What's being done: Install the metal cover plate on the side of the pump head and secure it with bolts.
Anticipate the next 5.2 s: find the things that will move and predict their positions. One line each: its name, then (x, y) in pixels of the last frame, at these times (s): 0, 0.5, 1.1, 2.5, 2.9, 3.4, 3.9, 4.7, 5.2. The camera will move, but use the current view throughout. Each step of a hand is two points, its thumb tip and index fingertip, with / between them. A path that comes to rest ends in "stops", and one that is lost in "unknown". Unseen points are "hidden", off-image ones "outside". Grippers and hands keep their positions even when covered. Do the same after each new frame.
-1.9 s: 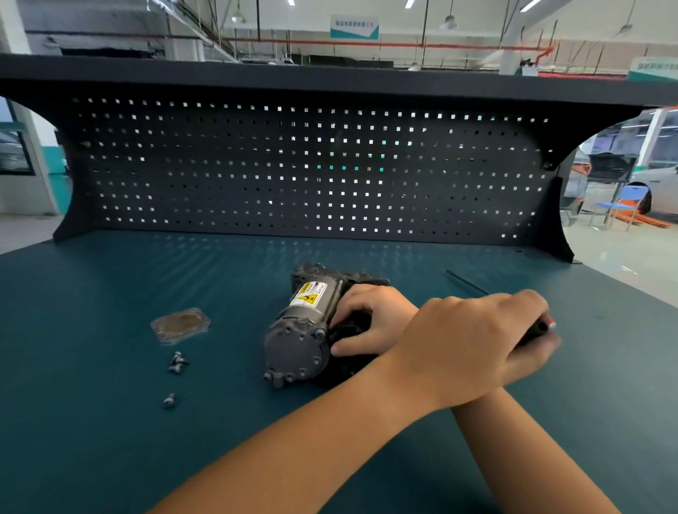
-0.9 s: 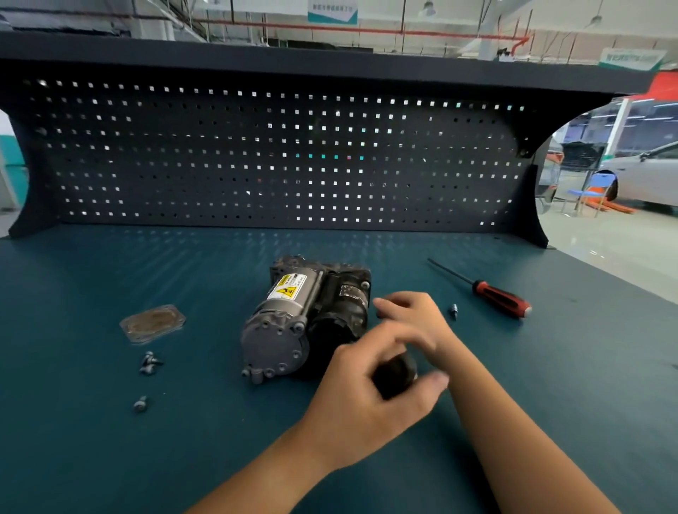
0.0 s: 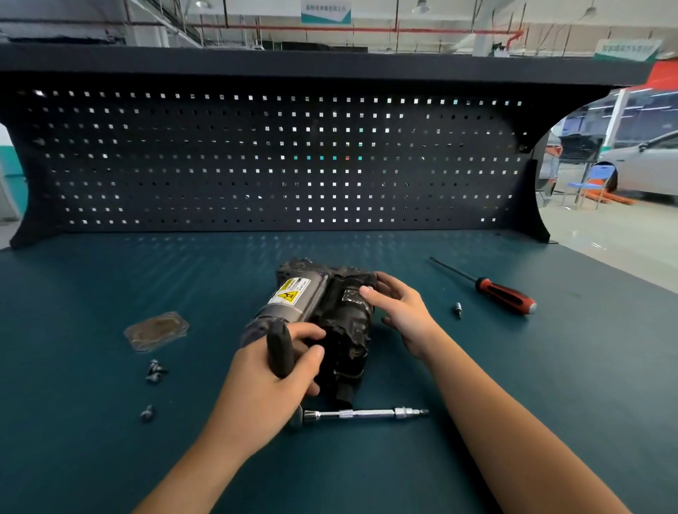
black and silver compressor pump with yellow label: (316, 316) (311, 334) (303, 337) (293, 319) (293, 319) (293, 319) (293, 319) (289, 316) (291, 313)
ratchet wrench with black handle and extension bar: (291, 392) (222, 413) (241, 441) (157, 372) (162, 360) (178, 346) (176, 338) (183, 398) (192, 341)
left hand: (317, 347)/(329, 336) (263, 361)/(253, 342) (284, 381)/(264, 360) (109, 271)/(135, 297) (121, 254)/(142, 275) (143, 244)/(163, 270) (146, 243)/(172, 274) (208, 419)/(231, 402) (165, 266)/(187, 277)
right hand: (359, 289)/(364, 275) (344, 315)/(371, 304) (326, 367)/(371, 301) (311, 366)/(293, 378) (292, 337)/(278, 348) (301, 327)/(289, 346) (348, 327)/(361, 291) (327, 330)/(337, 290) (287, 345)/(282, 326)

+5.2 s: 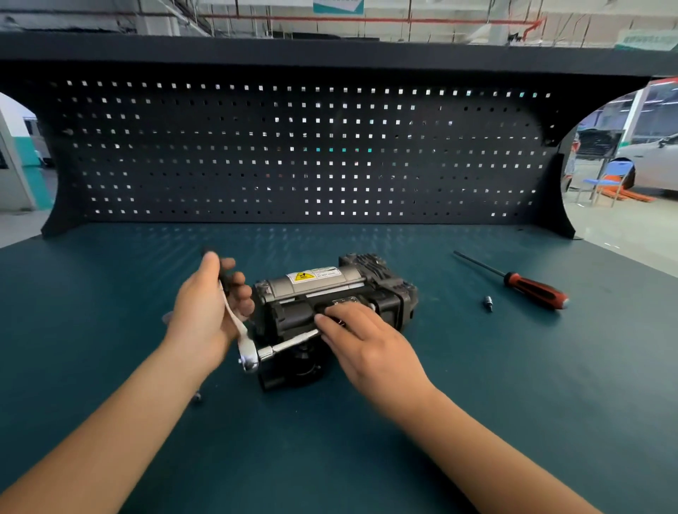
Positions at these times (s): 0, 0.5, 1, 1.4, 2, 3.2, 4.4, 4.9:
ratchet wrench with black handle and extension bar: (237, 326) (244, 317) (235, 330) (240, 321) (240, 324) (236, 326) (232, 280) (222, 297)
left hand: (210, 253)/(233, 264) (231, 241)/(256, 267) (180, 229)/(210, 260) (197, 210)/(224, 241) (191, 213)/(222, 246) (206, 246)/(229, 257) (220, 198)/(246, 209) (190, 218)/(224, 247)
right hand: (330, 332)/(326, 314) (323, 320)/(324, 307) (326, 334)/(328, 312) (301, 374)/(325, 317) (311, 374)/(328, 319) (302, 386)/(324, 317) (289, 378)/(306, 295) (290, 362)/(297, 301)

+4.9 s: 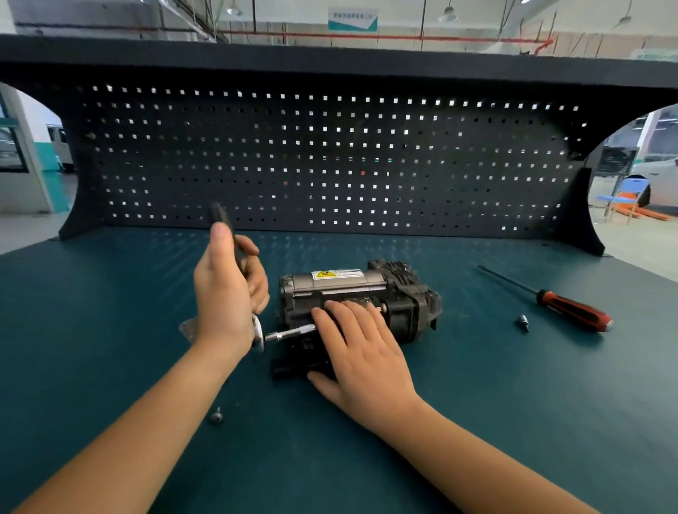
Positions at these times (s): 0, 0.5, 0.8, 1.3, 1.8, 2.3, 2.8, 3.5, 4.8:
ratchet wrench with black handle and extension bar: (249, 309) (253, 318) (285, 329) (253, 316) (280, 315) (249, 308) (248, 320) (253, 299) (270, 315)
left hand: (219, 224)/(253, 255) (239, 242)/(251, 265) (314, 304)/(304, 315) (233, 239)/(249, 252) (297, 290)/(313, 285) (247, 251)/(258, 252) (261, 301)/(277, 301) (279, 306)/(275, 319) (296, 283)/(289, 293)
right hand: (314, 381)/(324, 315) (309, 393)/(334, 307) (308, 387)/(335, 288) (296, 388)/(310, 307) (308, 380)/(314, 299) (306, 384)/(309, 305) (304, 384)/(311, 305) (305, 394)/(306, 312) (299, 400)/(300, 312)

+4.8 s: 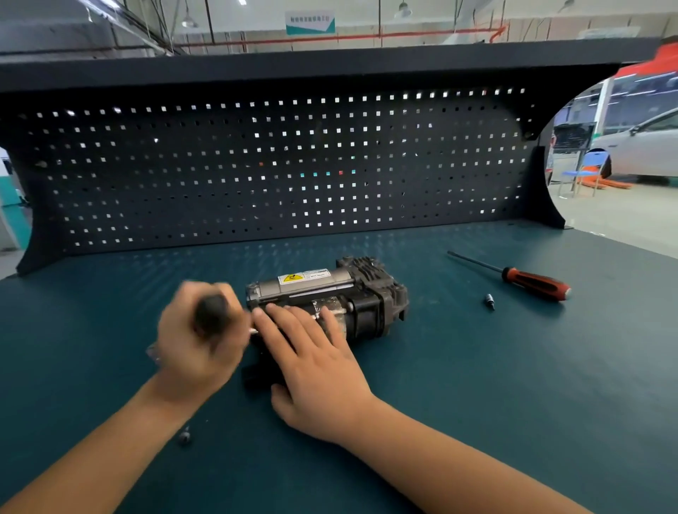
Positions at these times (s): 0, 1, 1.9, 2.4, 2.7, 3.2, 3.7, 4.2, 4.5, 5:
ratchet wrench with black handle and extension bar: (215, 324) (207, 323) (217, 312) (208, 310) (212, 304) (215, 317) (204, 300) (214, 312) (211, 310) (204, 302)
left hand: (240, 290)/(234, 300) (183, 252)/(208, 265) (217, 253)/(230, 270) (194, 240)/(206, 268) (218, 268)/(223, 271) (207, 260)/(220, 274) (214, 242)/(212, 265) (207, 257)/(215, 273) (200, 241)/(204, 268) (203, 258)/(213, 275)
right hand: (271, 406)/(263, 318) (263, 394)/(265, 323) (258, 368)/(254, 290) (254, 376)/(256, 293) (255, 392)/(264, 309) (256, 375)/(254, 297) (259, 384)/(263, 306) (271, 382)/(268, 304) (274, 382)/(268, 305) (274, 391)/(268, 313)

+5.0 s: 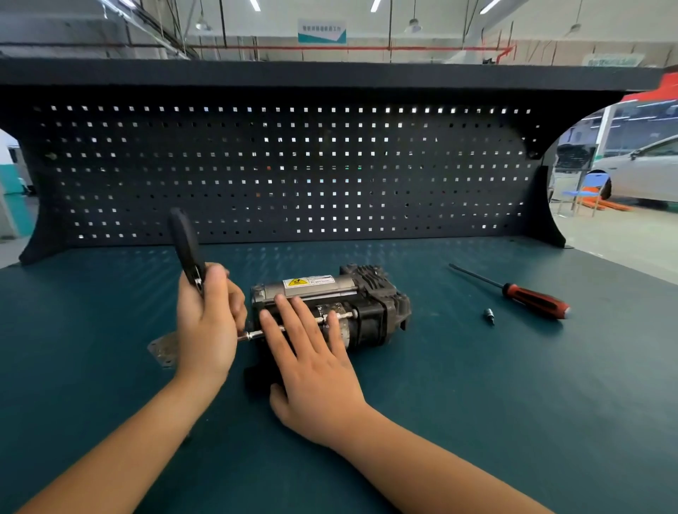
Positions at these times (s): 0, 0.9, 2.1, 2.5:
ratchet wrench with black handle and extension bar: (212, 303) (216, 311) stops
left hand: (213, 259)/(223, 276) (213, 257)/(221, 286) (211, 266)/(223, 284) (227, 276)/(217, 294)
right hand: (274, 395)/(272, 317) (271, 389)/(262, 307) (256, 389)/(256, 305) (260, 388)/(260, 305)

